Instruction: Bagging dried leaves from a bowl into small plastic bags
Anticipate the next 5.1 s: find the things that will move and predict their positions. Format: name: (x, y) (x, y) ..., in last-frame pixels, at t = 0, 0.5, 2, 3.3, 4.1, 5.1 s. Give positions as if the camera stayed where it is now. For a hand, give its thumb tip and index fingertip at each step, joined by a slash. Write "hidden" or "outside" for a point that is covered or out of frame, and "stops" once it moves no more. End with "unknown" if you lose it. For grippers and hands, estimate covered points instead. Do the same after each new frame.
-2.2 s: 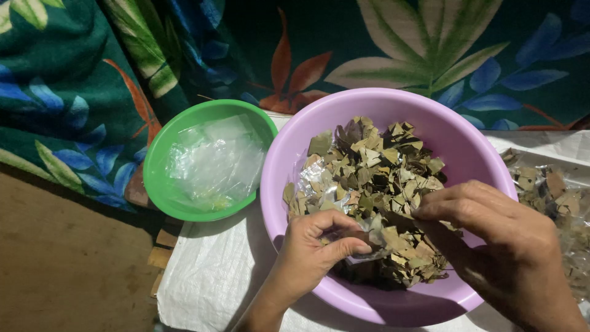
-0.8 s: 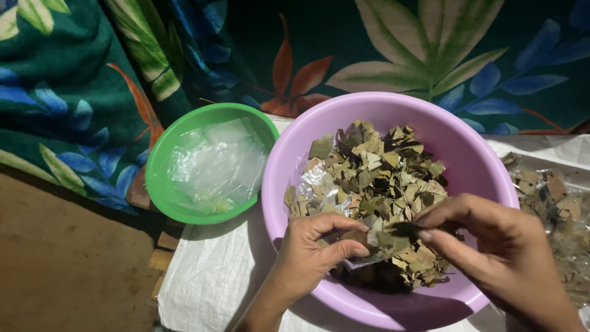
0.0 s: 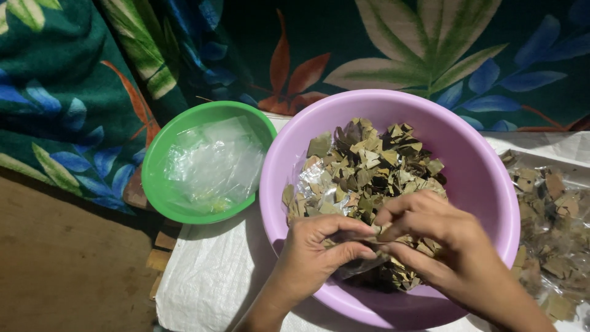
small clear plastic bag: (361, 256) (360, 251) (336, 215) (348, 217) (350, 225) (341, 223)
dark dried leaf pieces: (373, 245) (366, 248) (334, 217) (343, 219) (342, 226) hidden
small pale dried leaf piece: hidden hidden hidden (376, 181) (365, 210) (344, 218)
left hand: (375, 252)/(373, 230) (363, 230)/(365, 226) (335, 214)/(337, 205) (348, 219)/(349, 219) (355, 227)/(356, 211) (355, 226)/(357, 213)
right hand: (383, 247)/(385, 251) (388, 241)/(377, 238) (399, 179)/(389, 164) (377, 186)/(370, 176) (372, 211)/(371, 209) (349, 219)/(342, 224)

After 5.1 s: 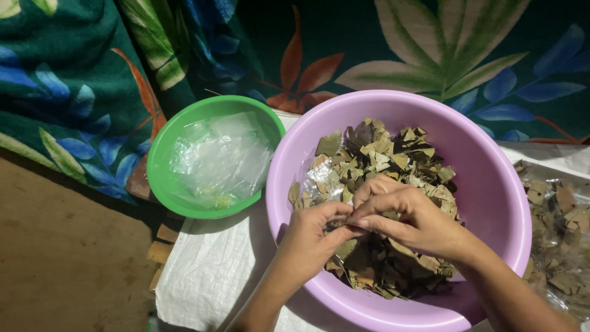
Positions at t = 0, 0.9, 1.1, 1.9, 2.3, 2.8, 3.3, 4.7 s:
small clear plastic bag: (348, 227) (347, 228) (350, 233) (357, 236) (365, 241) (419, 230) outside hidden
dark dried leaf pieces: hidden hidden hidden hidden hidden (419, 230) outside hidden
left hand: (362, 231)/(365, 217) (350, 222)/(349, 207) (347, 222)/(349, 206) (354, 220)/(348, 223) (364, 239)/(357, 237) (371, 248)/(363, 199) (355, 247)/(356, 221) (329, 216)/(334, 197)
right hand: (357, 223)/(349, 228) (357, 224)/(345, 225) (352, 227)/(344, 217) (364, 223)/(368, 223) (364, 228)/(368, 229) (452, 233)/(433, 229) outside (395, 201)/(384, 195)

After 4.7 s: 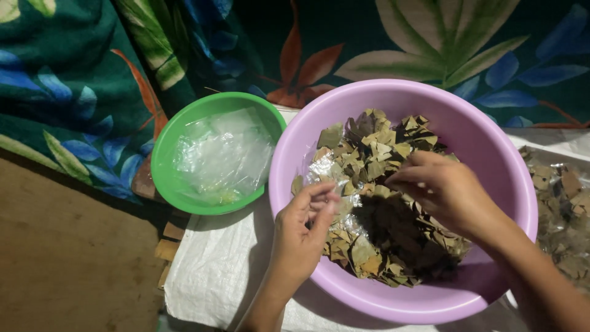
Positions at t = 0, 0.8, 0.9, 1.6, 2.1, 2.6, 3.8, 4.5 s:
small clear plastic bag: (348, 218) hidden hidden (348, 205) (370, 210) (384, 228) (375, 205) (367, 216)
olive dried leaf pieces: (387, 186) (369, 211) (376, 206) (386, 211) (393, 214) (412, 230) (403, 216) (391, 224)
left hand: (332, 205)/(337, 187) (375, 229)/(377, 199) (379, 230)/(381, 190) (347, 207)/(346, 182) (358, 222)/(350, 184) (368, 223)/(371, 199) (359, 202)/(363, 213) (360, 205)/(363, 201)
right hand: (398, 189)/(387, 184) (375, 219)/(375, 214) (379, 216)/(383, 200) (356, 223)/(355, 221) (394, 219)/(388, 219) (421, 234)/(417, 236) (411, 220)/(406, 219) (393, 231)/(389, 229)

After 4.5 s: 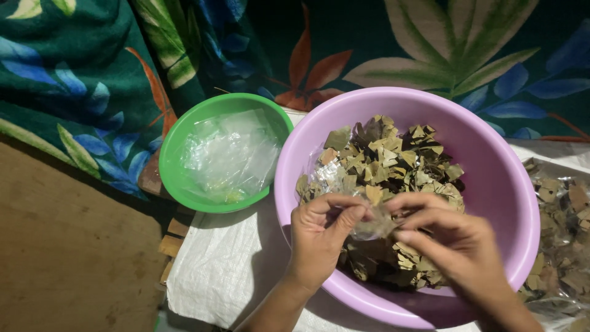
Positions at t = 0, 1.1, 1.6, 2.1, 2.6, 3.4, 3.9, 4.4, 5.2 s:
small clear plastic bag: (371, 221) (371, 230) (366, 229) (367, 219) (371, 223) (370, 224) (373, 226) (373, 231) (363, 235)
olive dried leaf pieces: (395, 231) hidden (414, 202) (391, 216) (390, 222) (407, 218) (411, 219) (390, 223) (367, 237)
left hand: (364, 210)/(367, 206) (379, 231)/(371, 224) (353, 220)/(358, 219) (363, 213)/(354, 207) (362, 215)/(364, 213) (372, 222)/(363, 216) (374, 222)/(367, 217) (369, 224)/(371, 221) (371, 229)/(372, 221)
right hand: (396, 237)/(392, 235) (403, 233)/(388, 220) (423, 211)/(427, 170) (405, 226)/(399, 216) (406, 231)/(391, 223) (419, 229)/(412, 220) (426, 229)/(420, 221) (406, 230)/(394, 223) (373, 246)/(371, 238)

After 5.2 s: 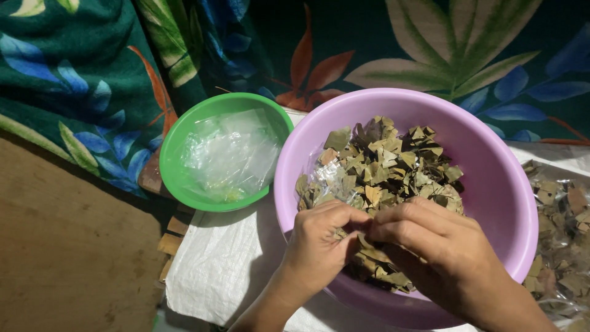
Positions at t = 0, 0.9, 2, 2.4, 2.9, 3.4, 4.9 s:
small clear plastic bag: (363, 236) (380, 235) (367, 229) (366, 226) (358, 229) (351, 219) hidden
olive dried leaf pieces: (367, 238) (410, 217) (377, 220) (377, 223) (368, 224) (365, 214) hidden
left hand: (371, 231)/(372, 222) (369, 228)/(371, 225) (382, 234)/(368, 212) (377, 231)/(372, 219) (385, 245)/(351, 173) (371, 233)/(351, 176) (345, 216)/(347, 176)
right hand: (373, 248)/(371, 239) (425, 228)/(417, 214) (390, 222)/(381, 221) (393, 224)/(392, 223) (383, 226)/(373, 212) (388, 221)/(382, 215) (384, 185)/(385, 191)

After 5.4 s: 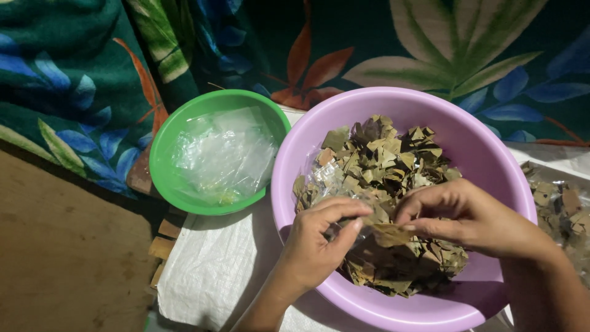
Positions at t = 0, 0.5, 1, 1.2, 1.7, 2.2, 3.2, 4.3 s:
small clear plastic bag: (361, 223) (362, 225) (366, 232) (370, 234) (374, 240) stops
brown dried leaf pieces: (391, 234) (373, 224) (407, 208) (412, 216) (395, 228) (413, 223) (393, 235) (396, 234)
left hand: (360, 222)/(372, 211) (363, 220)/(364, 214) (367, 229)/(353, 183) (368, 232)/(353, 182) (374, 240)/(363, 187) (368, 235)/(355, 186) (368, 239)/(361, 187) (369, 236)/(360, 189)
right hand: (409, 228)/(398, 231) (382, 221)/(375, 221) (429, 216)/(423, 191) (428, 219)/(421, 207) (409, 232)/(405, 221) (426, 227)/(422, 212) (409, 238)/(408, 228) (411, 242)/(412, 228)

